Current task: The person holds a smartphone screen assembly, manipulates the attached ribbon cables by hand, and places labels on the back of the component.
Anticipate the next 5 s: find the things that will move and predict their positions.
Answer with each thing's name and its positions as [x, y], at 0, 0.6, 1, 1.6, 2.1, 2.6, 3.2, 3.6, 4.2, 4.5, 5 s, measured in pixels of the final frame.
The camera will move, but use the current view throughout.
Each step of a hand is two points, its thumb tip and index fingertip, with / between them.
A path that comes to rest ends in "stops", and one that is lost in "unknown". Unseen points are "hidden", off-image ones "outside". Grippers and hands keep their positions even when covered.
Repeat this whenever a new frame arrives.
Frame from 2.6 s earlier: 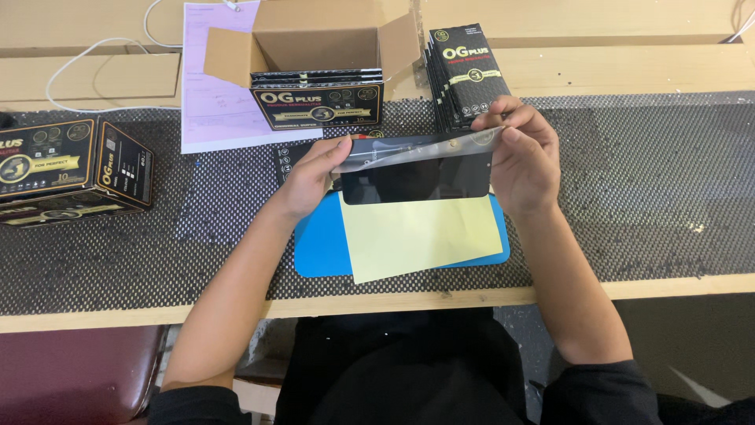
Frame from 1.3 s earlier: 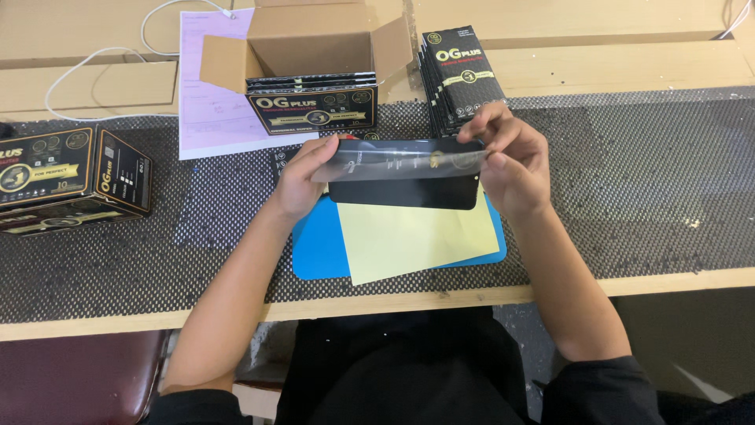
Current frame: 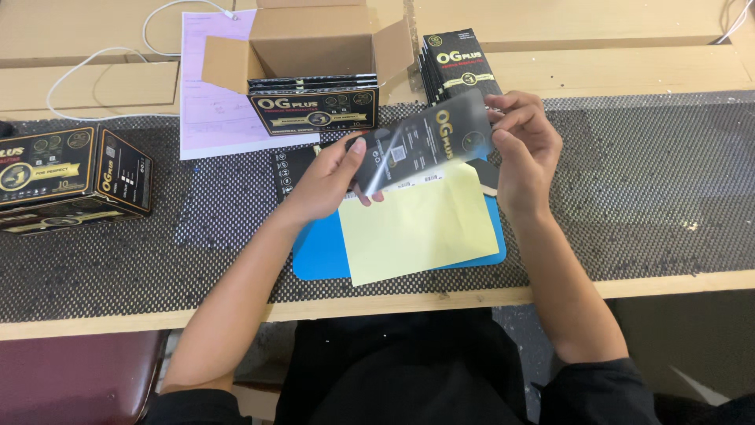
smartphone screen assembly: [419, 142] [410, 99] [410, 105] [406, 112] [410, 114] [421, 126] [415, 121] [417, 117] [417, 116] [434, 132] [407, 179]
clear printed protective film: [422, 142] [430, 142] [444, 154] [417, 172] [408, 138] [424, 131] [426, 133] [427, 127] [417, 116] [434, 132] [408, 179]
flat black OG Plus box: [293, 170] [293, 170] [293, 170] [293, 170] [293, 170] [293, 170] [293, 170] [293, 170] [293, 170] [293, 170] [319, 170]
left hand: [363, 147]/[385, 148] [380, 169]/[379, 138] [381, 184]/[374, 134] [362, 177]/[357, 126] [366, 176]/[366, 142] [379, 172]/[380, 147] [378, 160]/[379, 137] [384, 165]/[379, 140] [399, 181]/[382, 137] [412, 211]/[407, 163] [369, 185]/[358, 176]
right hand: [497, 132]/[498, 134] [511, 110]/[504, 113] [520, 112]/[518, 115] [503, 152]/[504, 150] [500, 134]/[499, 137] [508, 137]/[507, 137] [507, 143]/[509, 143] [517, 123]/[516, 127] [473, 126]/[450, 121] [479, 121]/[458, 113] [436, 151]/[423, 160]

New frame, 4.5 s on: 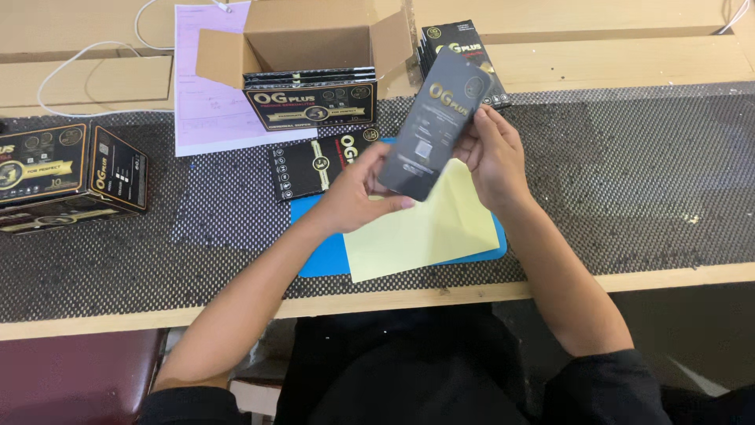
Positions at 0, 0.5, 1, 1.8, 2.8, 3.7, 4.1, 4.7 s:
smartphone screen assembly: [434, 125] [407, 174] [402, 205] stops
clear printed protective film: [434, 125] [407, 174] [401, 200] stops
black squeegee with beige edge: hidden hidden [456, 149] [508, 194] [415, 260] [415, 271] [412, 267] [411, 265]
flat black OG Plus box: [322, 164] [317, 164] [288, 173] stops
left hand: [412, 206]/[407, 157] [368, 180]/[357, 170] [335, 207]/[338, 179] [422, 155]/[414, 145] [411, 157]/[402, 151] [408, 154]/[408, 146] [412, 144]/[410, 139] [413, 139]/[408, 135]
right hand: [479, 113]/[459, 105] [436, 144]/[423, 154] [459, 147]/[466, 144] [497, 178]/[486, 169] [433, 285]/[411, 261] [440, 290]/[413, 269] [440, 279]/[412, 262] [436, 275]/[413, 263]

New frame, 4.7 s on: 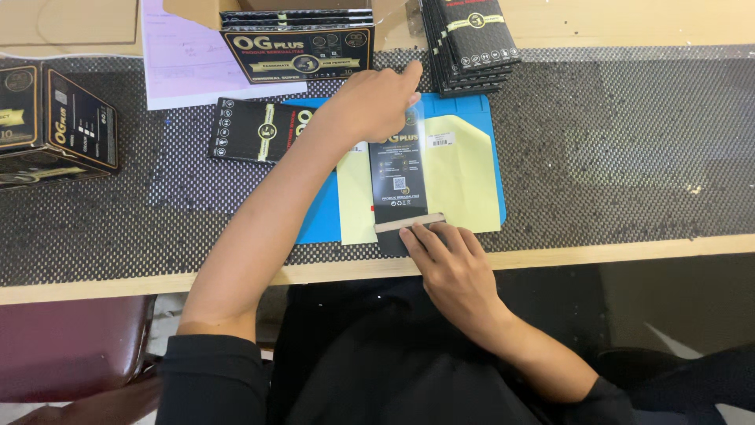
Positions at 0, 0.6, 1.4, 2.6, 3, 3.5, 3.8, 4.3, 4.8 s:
black squeegee with beige edge: [405, 234] [402, 228] [380, 116] [384, 211] [389, 205] [393, 206] [388, 206] [386, 219] [448, 175]
left hand: [410, 96]/[404, 92] [413, 95]/[409, 82] [364, 96]/[367, 100] [388, 147]/[390, 117] [388, 148]/[390, 119] [388, 148]/[390, 119] [387, 147]/[390, 117] [388, 148]/[389, 118] [381, 137]/[372, 116]
right hand: [430, 244]/[406, 231] [437, 241]/[405, 223] [411, 126]/[385, 114] [375, 221]/[398, 203] [377, 215]/[400, 199] [382, 216]/[400, 194] [376, 215]/[401, 204] [373, 230]/[395, 219] [436, 131]/[451, 108]

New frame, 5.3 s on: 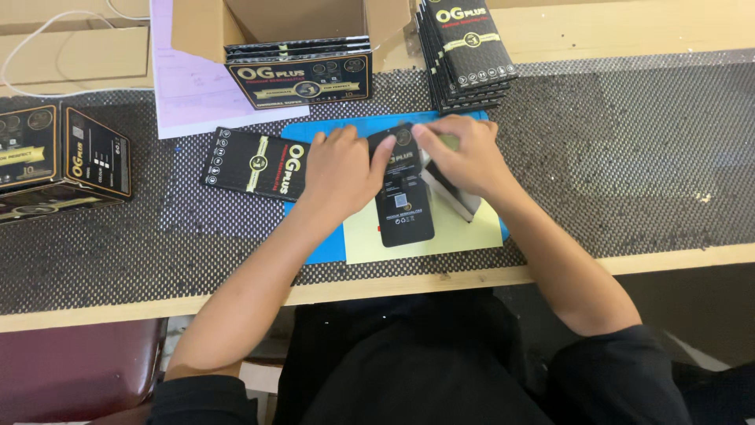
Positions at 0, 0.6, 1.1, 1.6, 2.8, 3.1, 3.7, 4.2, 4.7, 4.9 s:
smartphone screen assembly: [400, 185] [371, 162] [391, 80] [433, 56] [425, 57] [433, 53] [427, 59] [450, 49] [523, 19] [514, 23]
left hand: [392, 142]/[361, 167] [345, 107]/[350, 136] [370, 106]/[373, 93] [429, 166]/[436, 166] [429, 168]/[432, 151] [418, 153]/[436, 159] [422, 165]/[425, 151] [422, 153]/[436, 165] [446, 190]/[448, 158] [448, 196]/[448, 182]
right hand: [412, 134]/[414, 136] [412, 134]/[404, 105] [420, 142]/[410, 148] [451, 117]/[436, 120] [441, 126]/[424, 125] [449, 119]/[433, 117] [441, 128]/[426, 125] [461, 109]/[448, 105] [537, 60]/[514, 67] [528, 63]/[509, 78]

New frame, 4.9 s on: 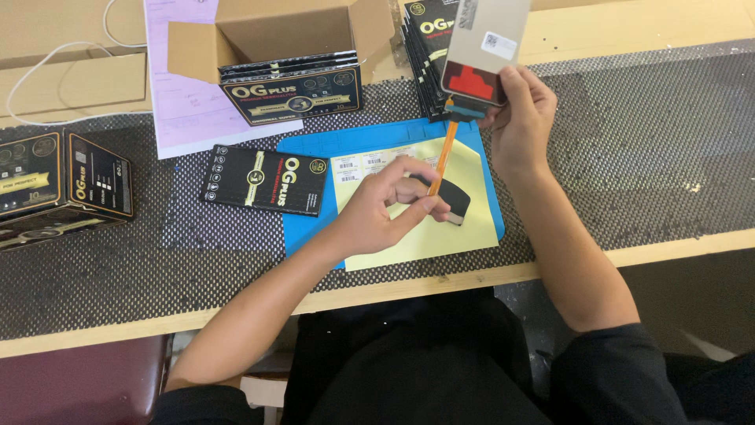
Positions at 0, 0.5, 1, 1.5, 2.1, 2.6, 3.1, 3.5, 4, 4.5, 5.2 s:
smartphone screen assembly: [486, 33] [444, 60] [439, 63] [413, 79] [392, 151] [401, 162] [402, 159] [396, 139] [394, 142] [391, 129] [396, 116]
left hand: [436, 200]/[435, 186] [441, 233]/[446, 222] [442, 241]/[441, 227] [418, 178]/[422, 158] [400, 174]/[400, 170] [407, 183]/[404, 173] [386, 146]/[381, 147] [348, 131]/[344, 148] [345, 137]/[340, 149] [363, 137]/[320, 119] [307, 96]/[326, 108]
right hand: [505, 69]/[489, 84] [470, 92]/[454, 99] [465, 93]/[449, 104] [441, 109]/[428, 121] [424, 143]/[413, 177] [429, 198]/[426, 147] [446, 150]/[448, 162] [456, 114]/[464, 127] [452, 116]/[462, 128] [451, 118]/[482, 90] [450, 113]/[456, 95]

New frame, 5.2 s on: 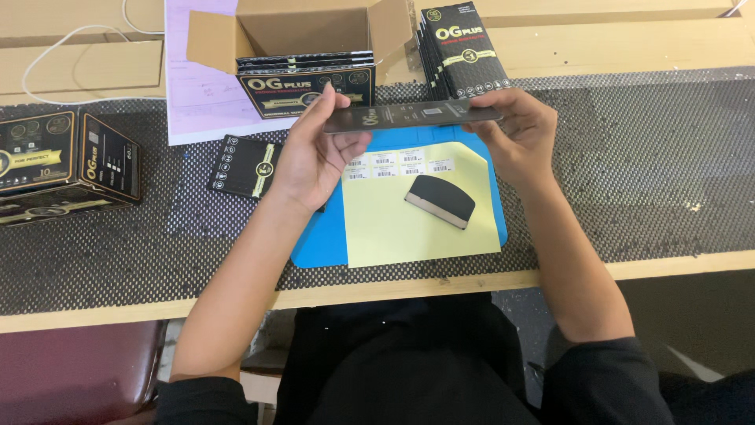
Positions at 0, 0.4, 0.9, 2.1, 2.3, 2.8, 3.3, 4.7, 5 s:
smartphone screen assembly: [412, 116] [407, 117] [401, 116] [441, 160] [441, 159] [419, 109] [384, 102] [395, 139] [397, 140]
clear printed protective film: [412, 116] [407, 117] [401, 116] [441, 160] [441, 159] hidden hidden hidden hidden
left hand: [326, 91]/[344, 104] [326, 90]/[342, 103] [311, 86]/[332, 99] [375, 187]/[418, 182] [376, 182]/[419, 176] [407, 154]/[416, 129] [364, 122]/[379, 101] [398, 154]/[393, 136] [398, 155]/[394, 138]
right hand: [465, 117]/[472, 100] [457, 120]/[469, 103] [460, 116]/[457, 109] [422, 159]/[429, 133] [421, 160]/[427, 137] [413, 180]/[414, 170] [441, 137]/[433, 133] [456, 163]/[457, 156] [451, 167]/[452, 150]

